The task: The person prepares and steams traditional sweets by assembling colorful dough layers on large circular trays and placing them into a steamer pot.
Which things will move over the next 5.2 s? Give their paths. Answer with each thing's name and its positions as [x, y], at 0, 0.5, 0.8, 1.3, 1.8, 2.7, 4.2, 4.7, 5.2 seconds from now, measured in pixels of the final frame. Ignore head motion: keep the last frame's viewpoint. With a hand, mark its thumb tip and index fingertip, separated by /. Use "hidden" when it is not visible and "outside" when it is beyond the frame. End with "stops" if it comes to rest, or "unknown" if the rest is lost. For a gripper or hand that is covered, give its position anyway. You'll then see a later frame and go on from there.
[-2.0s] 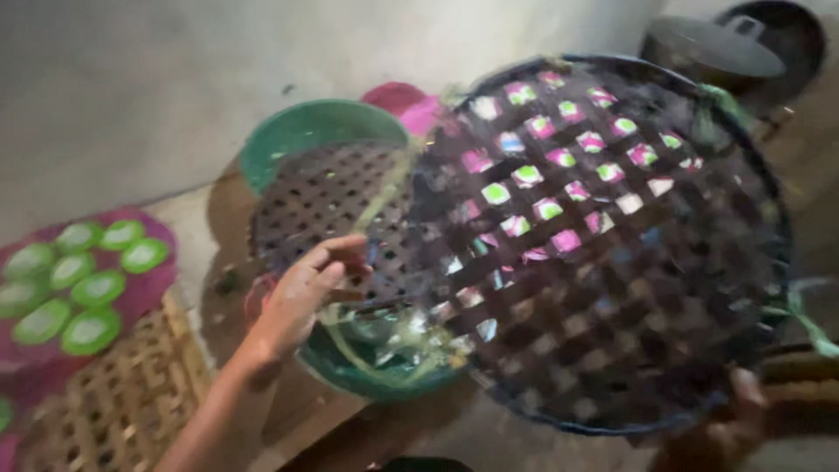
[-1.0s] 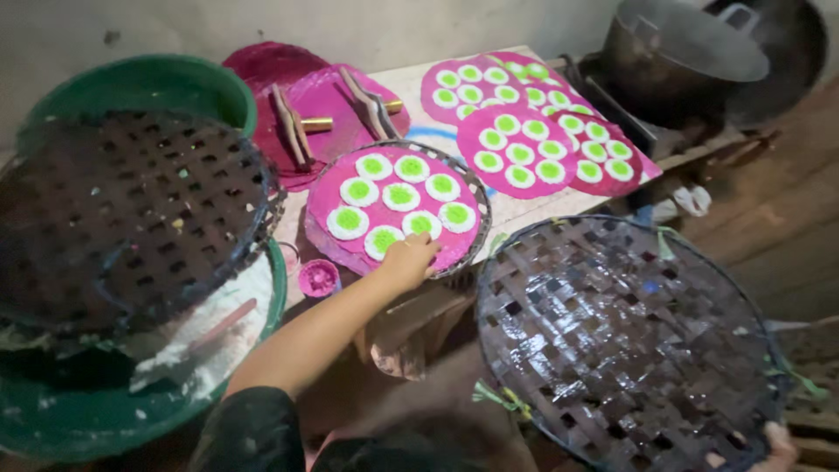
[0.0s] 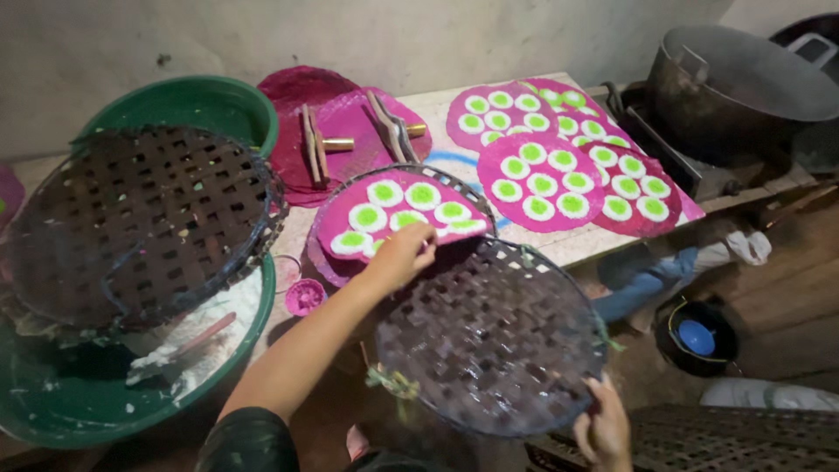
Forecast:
dark woven bamboo tray with blue rim and green handles: [490, 337] [452, 310] [470, 308] [461, 215] [407, 255] [415, 243] stops
pink round mat with nine sweets: [400, 216] [448, 285] [479, 296] [463, 208] [407, 248] [416, 236] stops
small pink cup: [305, 298] [305, 298] [305, 298] [305, 298] [305, 298] [305, 298] [394, 156] [459, 220] [467, 247]
left hand: [431, 253]/[429, 245] [512, 353]/[514, 340] [419, 317]/[420, 283] [391, 356]/[397, 341] [370, 327]/[379, 330] [387, 360]/[365, 351] [327, 334]/[293, 326] [327, 301]/[300, 292] [114, 309]/[49, 330]
right hand: [593, 382]/[585, 358] [535, 353]/[532, 334] [572, 355]/[563, 326] [553, 271]/[547, 245] [495, 263]/[486, 250] [515, 228]/[516, 231] [389, 172]/[393, 145] [460, 245]/[452, 207] [472, 241]/[480, 211]

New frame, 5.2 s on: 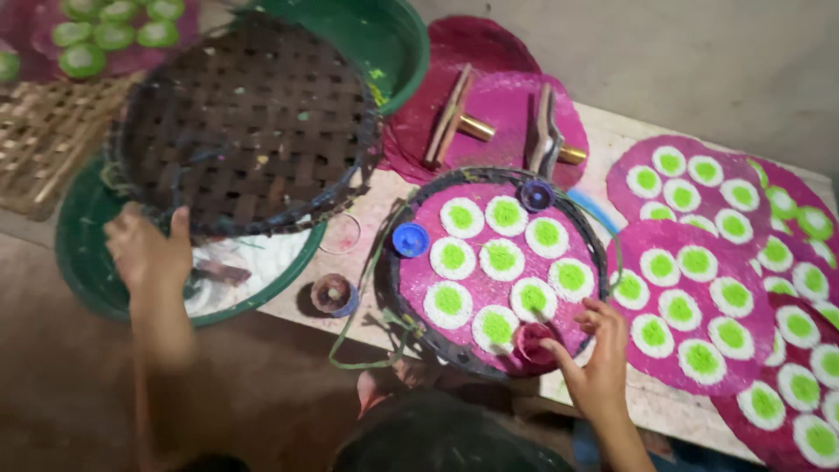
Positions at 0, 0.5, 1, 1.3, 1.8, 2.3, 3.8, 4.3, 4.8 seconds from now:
dark woven bamboo tray with blue string: [246, 125] [230, 117] [502, 222] [493, 271] [493, 273] [501, 276] stops
bright pink round mat with eight sweets: [684, 307] [684, 307] [684, 307] [684, 307] [684, 307] [683, 303] [765, 305] [684, 269] [527, 274]
left hand: [185, 206]/[131, 200] [142, 175]/[120, 167] [359, 241]/[350, 218] [388, 293]/[374, 277] [402, 295]/[385, 280] [580, 369]/[587, 347] [734, 334]/[744, 312] [593, 281]/[594, 243] [414, 294]/[407, 267]
right hand: [547, 340]/[578, 314] [532, 322]/[545, 297] [658, 275]/[640, 248] [606, 299]/[621, 281] [587, 299]/[607, 283] [752, 317]/[762, 305] outside [808, 195]/[806, 187] [598, 204]/[599, 193]

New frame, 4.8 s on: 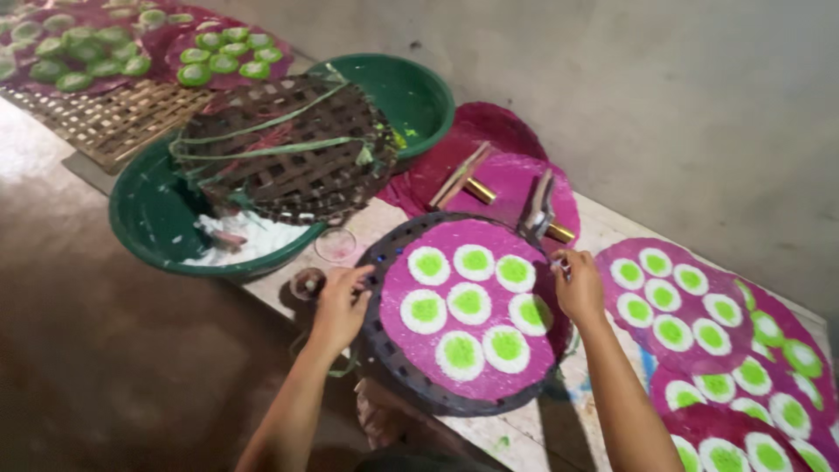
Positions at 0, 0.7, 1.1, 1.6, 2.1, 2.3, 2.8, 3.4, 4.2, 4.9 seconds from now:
woven bamboo tray with green and red strings: [286, 147] [286, 147] [286, 147] [286, 147] [286, 147] [286, 147] [286, 147] [286, 147] [286, 147] [262, 140]
small brown cup: [309, 283] [302, 287] [304, 280] [382, 263] [494, 380] [488, 345] [384, 269] [484, 228] stops
left hand: [367, 296]/[367, 269] [315, 308]/[293, 277] [317, 310]/[292, 279] [341, 298]/[319, 271] [383, 297]/[370, 261] [382, 295]/[371, 264] [360, 296]/[350, 273] [360, 291]/[353, 270] [290, 239]/[281, 215] [184, 153]/[177, 144]
right hand: [551, 265]/[554, 256] [310, 309]/[303, 270] [304, 302]/[306, 263] [378, 290]/[389, 247] [487, 416]/[493, 361] [474, 381]/[490, 330] [381, 303]/[388, 260] [495, 269]/[508, 257] [512, 380]/[517, 368] [546, 369]/[549, 354]

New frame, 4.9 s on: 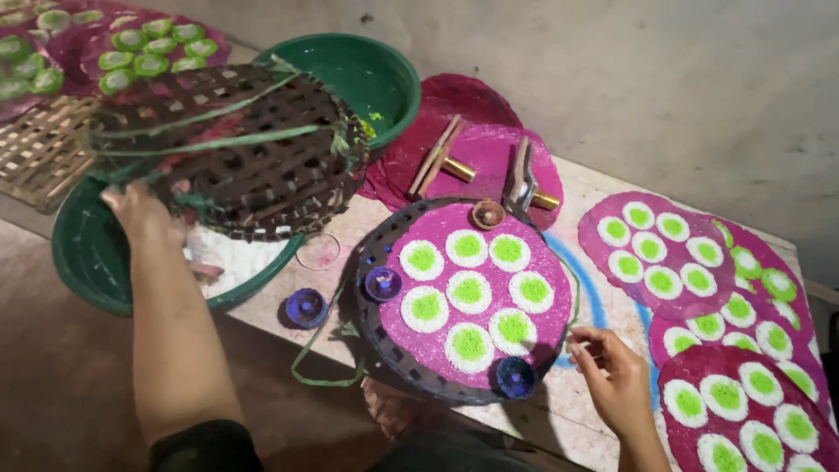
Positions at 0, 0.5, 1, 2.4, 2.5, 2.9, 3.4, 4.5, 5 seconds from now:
woven bamboo tray with green and red strings: [229, 151] [445, 211] [460, 295] [451, 292] stops
dark red round mat with sweets: [743, 420] [743, 420] [743, 420] [794, 448] [794, 451] [790, 451] [832, 411] [452, 284] [452, 284]
small violet cup: [305, 308] [305, 308] [305, 308] [305, 308] [305, 308] [305, 308] [305, 308] [288, 295] [305, 300]
left hand: [143, 180]/[131, 171] [314, 232]/[318, 219] [357, 308]/[345, 289] [674, 372]/[674, 364] [669, 362]/[667, 357] [673, 362]/[667, 360] [693, 328]/[686, 322] [317, 309]/[267, 280] [325, 307]/[296, 284]
right hand: [575, 349]/[575, 333] [627, 280]/[607, 255] [564, 308]/[568, 306] outside outside outside outside [575, 257]/[580, 249] [481, 281]/[482, 269]

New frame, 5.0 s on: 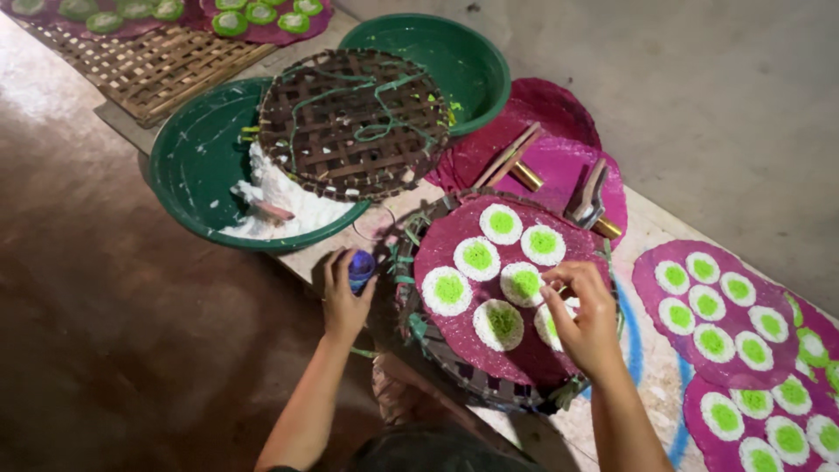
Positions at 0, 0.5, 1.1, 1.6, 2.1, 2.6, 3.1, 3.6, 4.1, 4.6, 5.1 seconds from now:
woven bamboo tray with teal string: [354, 125] [354, 125] [354, 125] [354, 125] [354, 125] [345, 117] [355, 110] [365, 116] [369, 99] [512, 251] [496, 294]
small violet cup: [359, 266] [349, 262] [491, 282] [530, 313] [581, 245] [577, 243] [577, 243] [577, 243] [577, 243] hidden hidden
small mint green cup: hidden hidden [434, 256] [436, 229] [436, 229] [436, 229] [436, 229] [436, 229] [436, 229] hidden hidden
left hand: [374, 278]/[354, 249] [370, 272]/[314, 248] [448, 280]/[418, 203] [448, 254]/[432, 180] [367, 178]/[352, 154] [281, 154]/[250, 157] [289, 116]/[265, 128] [304, 146]/[275, 138] [295, 93]/[293, 100] [396, 228]/[408, 211] [397, 280]/[394, 256]
right hand: [545, 291]/[549, 279] [539, 298]/[544, 287] [486, 309]/[493, 260] [519, 341]/[519, 297] [576, 249]/[606, 222] [637, 298]/[652, 283] [658, 316]/[672, 302] [665, 327]/[675, 315] [669, 337]/[680, 326] [633, 325]/[648, 288] [596, 349]/[616, 323]

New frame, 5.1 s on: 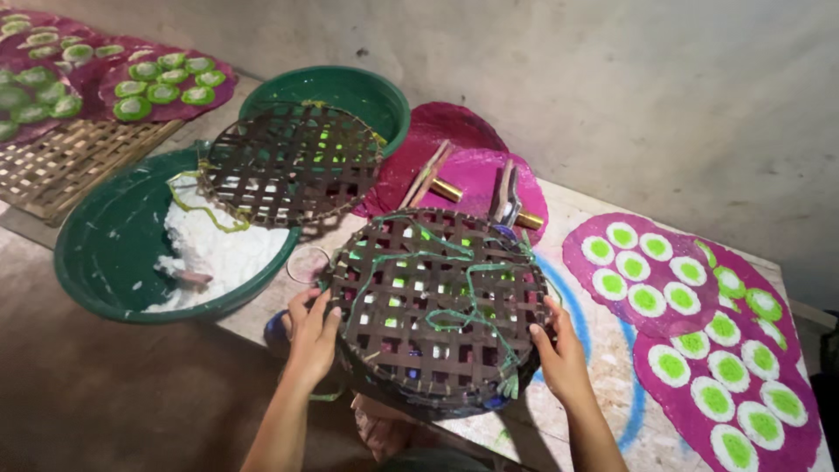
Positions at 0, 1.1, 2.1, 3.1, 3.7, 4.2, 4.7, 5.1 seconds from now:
woven bamboo tray with teal string: [439, 304] [441, 326] stops
mauve round mat with eight sweets: [638, 273] [663, 273] [664, 272] [478, 270] [432, 283] stops
small royal blue cup: [278, 329] hidden hidden hidden [290, 323] [319, 295] [422, 333] [424, 358]
small magenta cup: hidden hidden hidden hidden hidden hidden [377, 328] [376, 227]
left hand: [336, 314]/[330, 292] [638, 286]/[631, 266] [583, 250]/[578, 242] [357, 259]/[362, 235] [311, 335]/[281, 299] [342, 320]/[299, 263] [390, 355]/[361, 273] [388, 246]/[358, 184]
right hand: [533, 331]/[546, 301] [735, 303]/[736, 297] [747, 254]/[747, 258] [579, 217]/[581, 217] [576, 256]/[578, 252] [458, 313]/[453, 280] [425, 376]/[415, 315] [432, 397]/[428, 334]

